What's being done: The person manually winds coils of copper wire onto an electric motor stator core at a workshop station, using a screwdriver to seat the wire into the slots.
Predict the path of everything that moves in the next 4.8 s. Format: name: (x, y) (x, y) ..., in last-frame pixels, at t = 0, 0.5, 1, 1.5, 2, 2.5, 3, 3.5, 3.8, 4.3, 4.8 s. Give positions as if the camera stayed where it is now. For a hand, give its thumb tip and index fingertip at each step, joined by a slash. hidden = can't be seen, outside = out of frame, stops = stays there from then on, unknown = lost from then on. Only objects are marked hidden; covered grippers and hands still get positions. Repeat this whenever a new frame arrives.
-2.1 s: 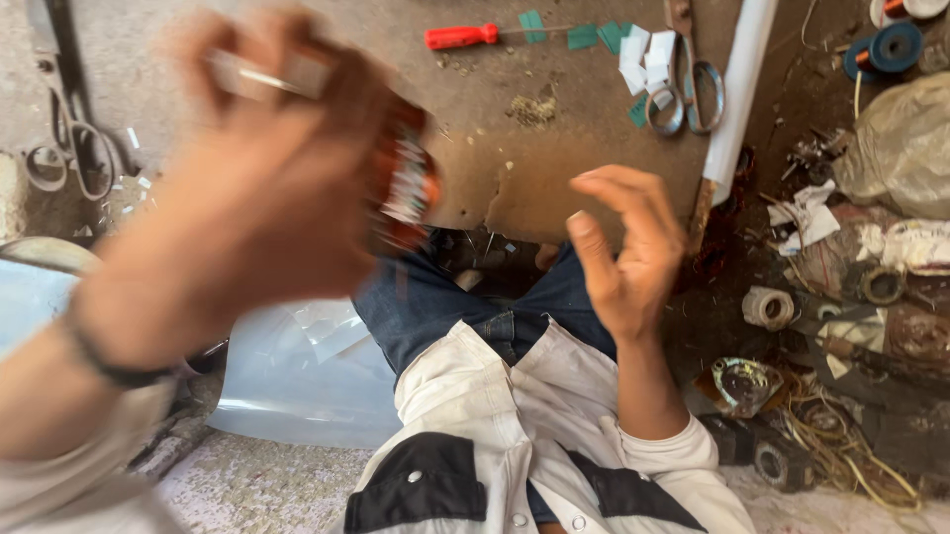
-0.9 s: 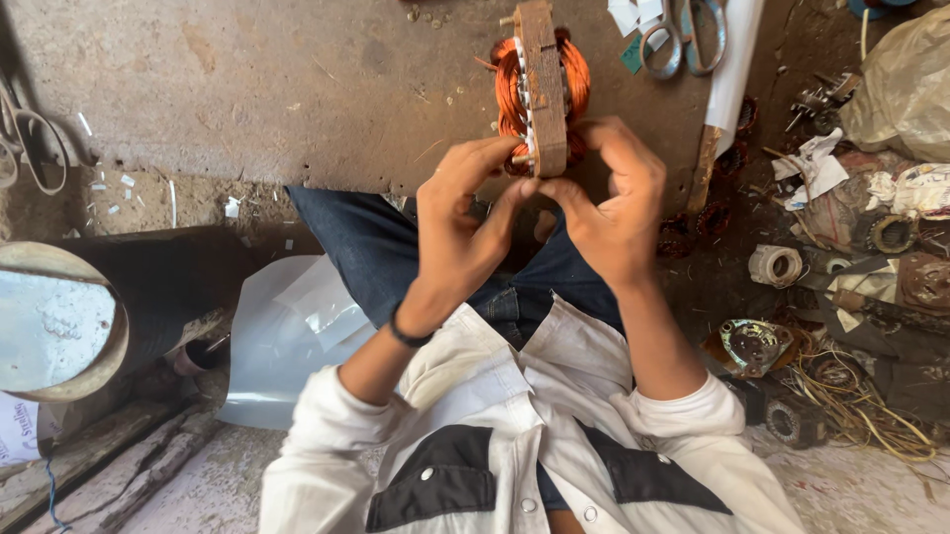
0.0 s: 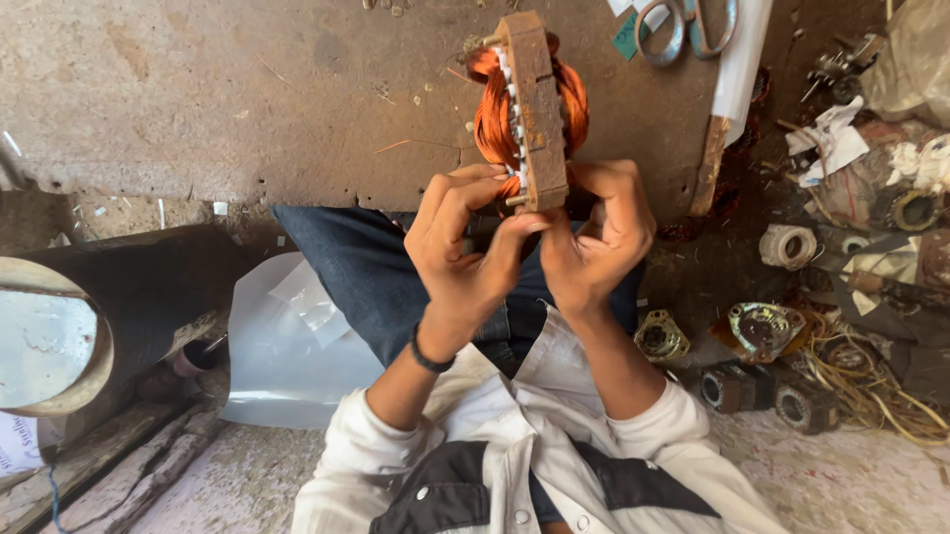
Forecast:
stator core with copper windings: (531, 111) (518, 79) (522, 116) (516, 108) (530, 99) (535, 102) (520, 106) (537, 105) (527, 115) (528, 112) (522, 118)
left hand: (532, 214)/(502, 184) (496, 147)/(493, 131) (538, 212)/(499, 191) (421, 115)/(483, 94) (549, 212)/(502, 151) (545, 211)/(499, 181) (453, 104)/(508, 98) (541, 225)/(495, 167) (546, 234)/(493, 188) (551, 224)/(498, 172) (532, 219)/(488, 204)
right hand: (544, 195)/(572, 173) (525, 160)/(550, 116) (527, 196)/(565, 182) (571, 109)/(555, 70) (518, 180)/(553, 150) (523, 191)/(566, 184) (526, 127)/(541, 71) (516, 200)/(545, 176) (508, 203)/(547, 172) (518, 204)/(553, 165) (508, 212)/(560, 193)

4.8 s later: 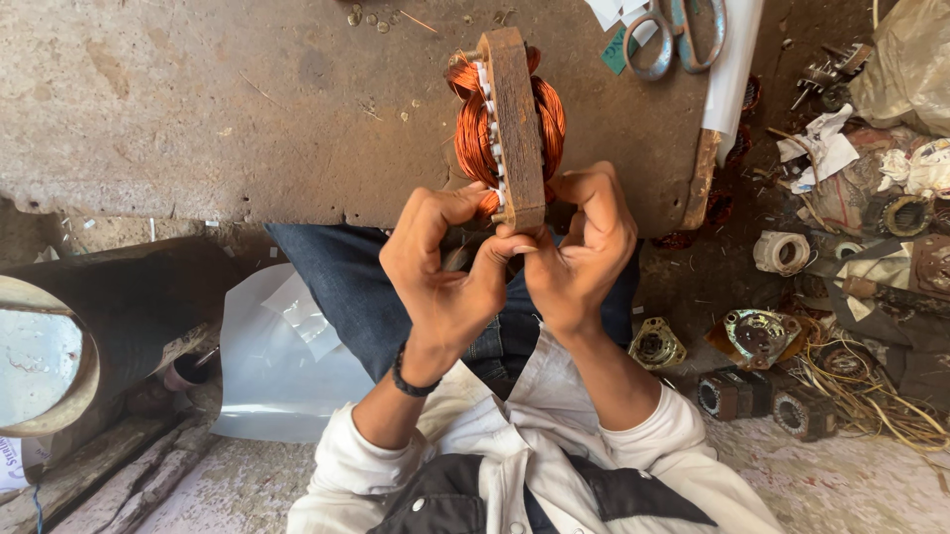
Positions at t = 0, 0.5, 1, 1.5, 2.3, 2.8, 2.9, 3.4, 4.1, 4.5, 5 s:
stator core with copper windings: (511, 128) (495, 129) (444, 166) (444, 155) (458, 116) (462, 129) (461, 127) (435, 119) (446, 104) (451, 111) (484, 92)
red-handled screwdriver: hidden hidden hidden (545, 10) (537, 226) (535, 235) (523, 220) (503, 211) (503, 206) (505, 225) (592, 215)
left hand: (522, 227)/(478, 213) (565, 219)/(498, 164) (446, 253)/(430, 172) (430, 270)/(422, 161) (472, 146)/(417, 126) (487, 172)/(431, 134) (481, 177)/(435, 121) (437, 115)/(412, 68) (426, 76)/(419, 55) (436, 56)/(426, 44) (491, 45)/(498, 45)
right hand: (498, 221)/(550, 201) (582, 181)/(589, 161) outside outside (535, 230)/(525, 201) (531, 241)/(525, 210) (526, 233)/(518, 204) (491, 208)/(497, 199) (481, 193)/(482, 184) (478, 186)/(485, 185) (590, 214)/(596, 199)

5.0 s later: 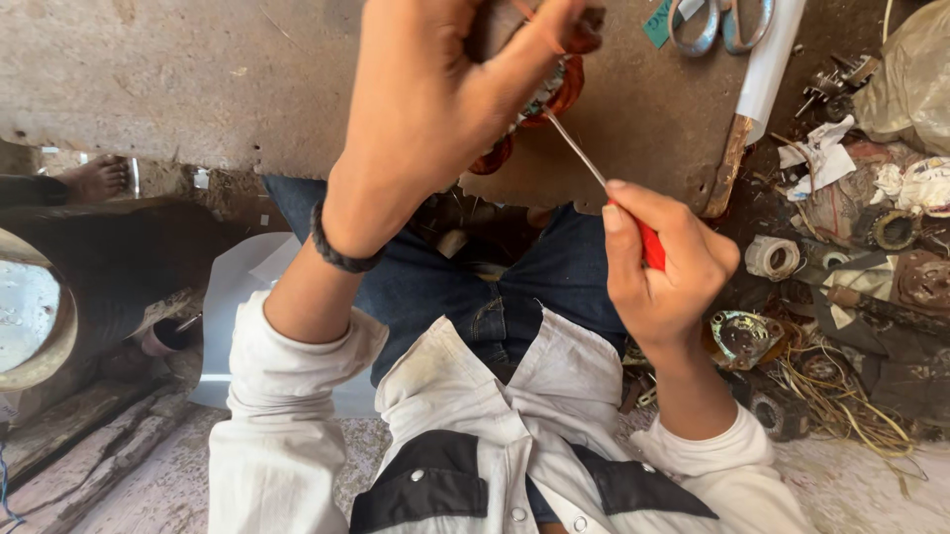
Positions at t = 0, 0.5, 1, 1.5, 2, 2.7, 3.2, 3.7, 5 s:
stator core with copper windings: (537, 59) (548, 61) (544, 51) (529, 59) (513, 67) (387, 107) (423, 101) (468, 124) (532, 72)
red-handled screwdriver: (620, 205) (603, 191) (586, 175) (570, 160) (559, 148) (492, 68) (499, 76) (532, 9) (607, 2)
copper wire coil loop: hidden hidden hidden hidden hidden hidden hidden (262, 35) (247, 16)
left hand: (555, 8)/(558, 10) (581, 8)/(584, 1) (578, 21)/(568, 8) unknown
right hand: (616, 204)/(624, 189) (591, 177)/(595, 168) (542, 133)/(547, 117) (556, 142)/(571, 135) (563, 165)/(574, 159) (573, 78)/(581, 43) (520, 117)/(527, 71) (553, 40)/(560, 13) (611, 69)/(631, 34)

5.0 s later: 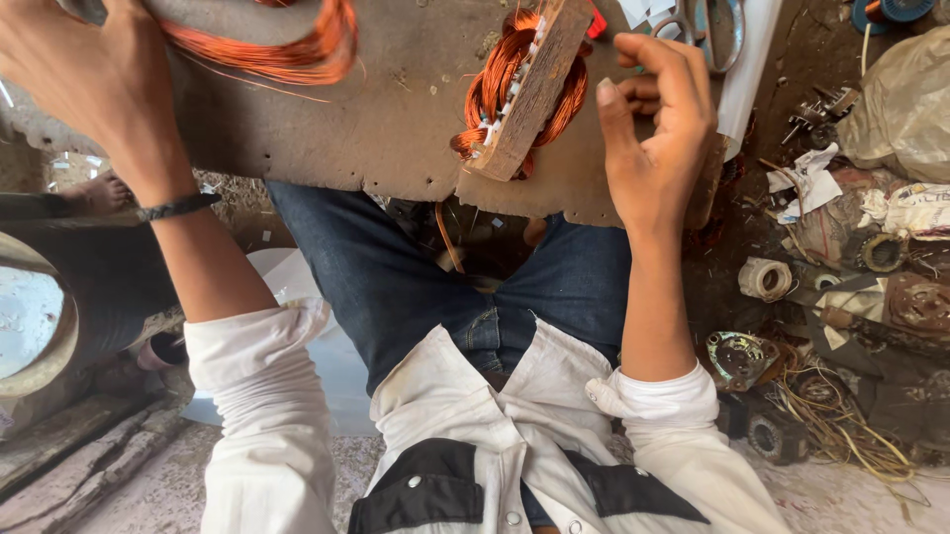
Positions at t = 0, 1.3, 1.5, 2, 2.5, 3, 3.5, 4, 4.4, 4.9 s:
stator core with copper windings: (531, 86) (531, 86) (531, 86) (531, 86) (531, 86) (531, 86) (531, 86) (531, 86) (529, 87) (514, 112)
copper wire coil loop: (260, 37) (365, 316) (439, 280) (563, 271) (574, 260) (515, 290) (641, 313) (747, 289) (799, 297) (744, 255)
left hand: (107, 8)/(73, 18) (294, 329)/(308, 340) (298, 310)/(323, 328) (448, 243)/(462, 276) (519, 259)/(535, 290) (466, 287)/(462, 303) (552, 285)/(557, 311) (386, 168)/(354, 105) (510, 169)/(371, 5) (502, 205)/(375, 65)
right hand: (600, 83)/(618, 52) (537, 361)/(525, 353) (622, 303)/(601, 313) (611, 372)/(668, 235) (524, 306)/(593, 209) (599, 323)/(587, 337) (554, 309)/(627, 251) (686, 287)/(756, 230) (728, 293)/(806, 251) (662, 252)/(738, 201)

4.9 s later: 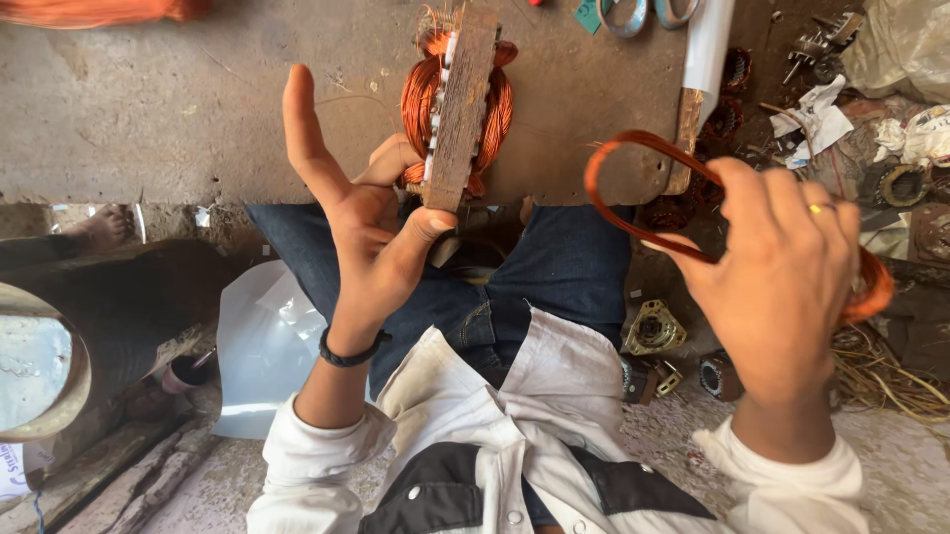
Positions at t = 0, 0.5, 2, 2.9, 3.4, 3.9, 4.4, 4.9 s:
stator core with copper windings: (459, 110) (479, 114) (477, 109) (476, 111) (470, 106) (463, 104) (463, 103) (455, 109)
copper wire coil loop: (735, 225) (633, 144) (536, 101) (515, 98) (515, 92) (522, 96) stops
left hand: (454, 214)/(305, 82) (266, 175)/(194, 141) (400, 98)/(402, 70) (420, 105)/(435, 74) (423, 115)/(429, 79) (420, 106)/(420, 93) (423, 97)/(430, 79) (420, 109)/(425, 96)
right hand: (646, 232)/(720, 169) (542, 198)/(609, 109) (533, 118)/(534, 95) (537, 129)/(533, 108) (533, 118)/(532, 97) (526, 114)/(524, 96) (526, 107)/(525, 89) (517, 109)/(514, 98)

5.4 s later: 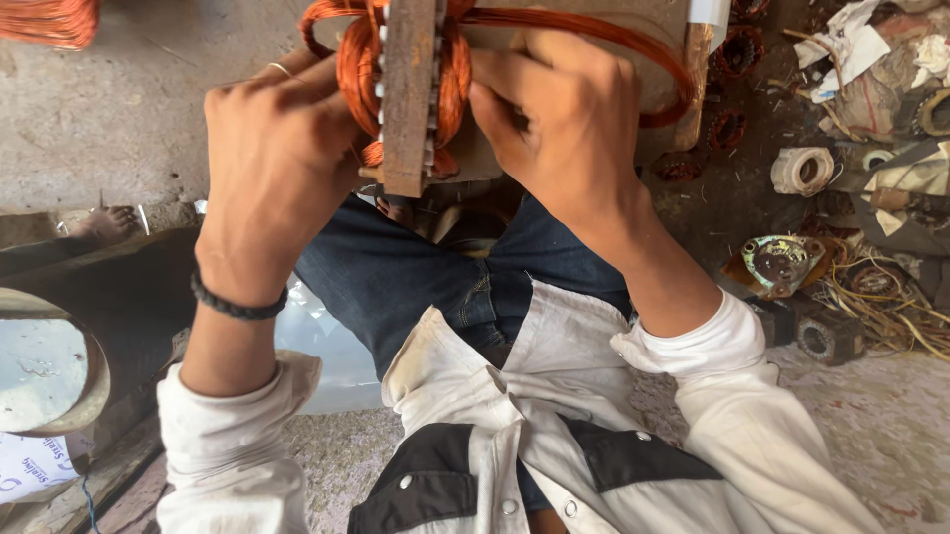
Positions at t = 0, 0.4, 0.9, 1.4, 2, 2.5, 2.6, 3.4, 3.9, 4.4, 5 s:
copper wire coil loop: (496, 56) (477, 76) stops
small white insulation paper piece: hidden hidden hidden (573, 23) (606, 164) (606, 171) (605, 170) (502, 208) hidden hidden hidden
left hand: (358, 123)/(371, 105) (444, 188)/(393, 90) (436, 191)/(401, 103) (430, 194)/(397, 104) (439, 188)/(402, 86) (453, 202)/(395, 83) (452, 202)/(392, 86) (447, 209)/(388, 93) (450, 210)/(389, 100) (445, 215)/(390, 95) (449, 207)/(389, 84)
right hand: (488, 88)/(473, 67) (624, 69)/(630, 77) outside (582, 81)/(580, 46) (617, 166)/(614, 156) (619, 158)/(605, 145) (620, 156)/(605, 145) (534, 204)/(522, 195) (481, 96)/(479, 86) (491, 89)/(486, 84) (478, 94)/(475, 90)

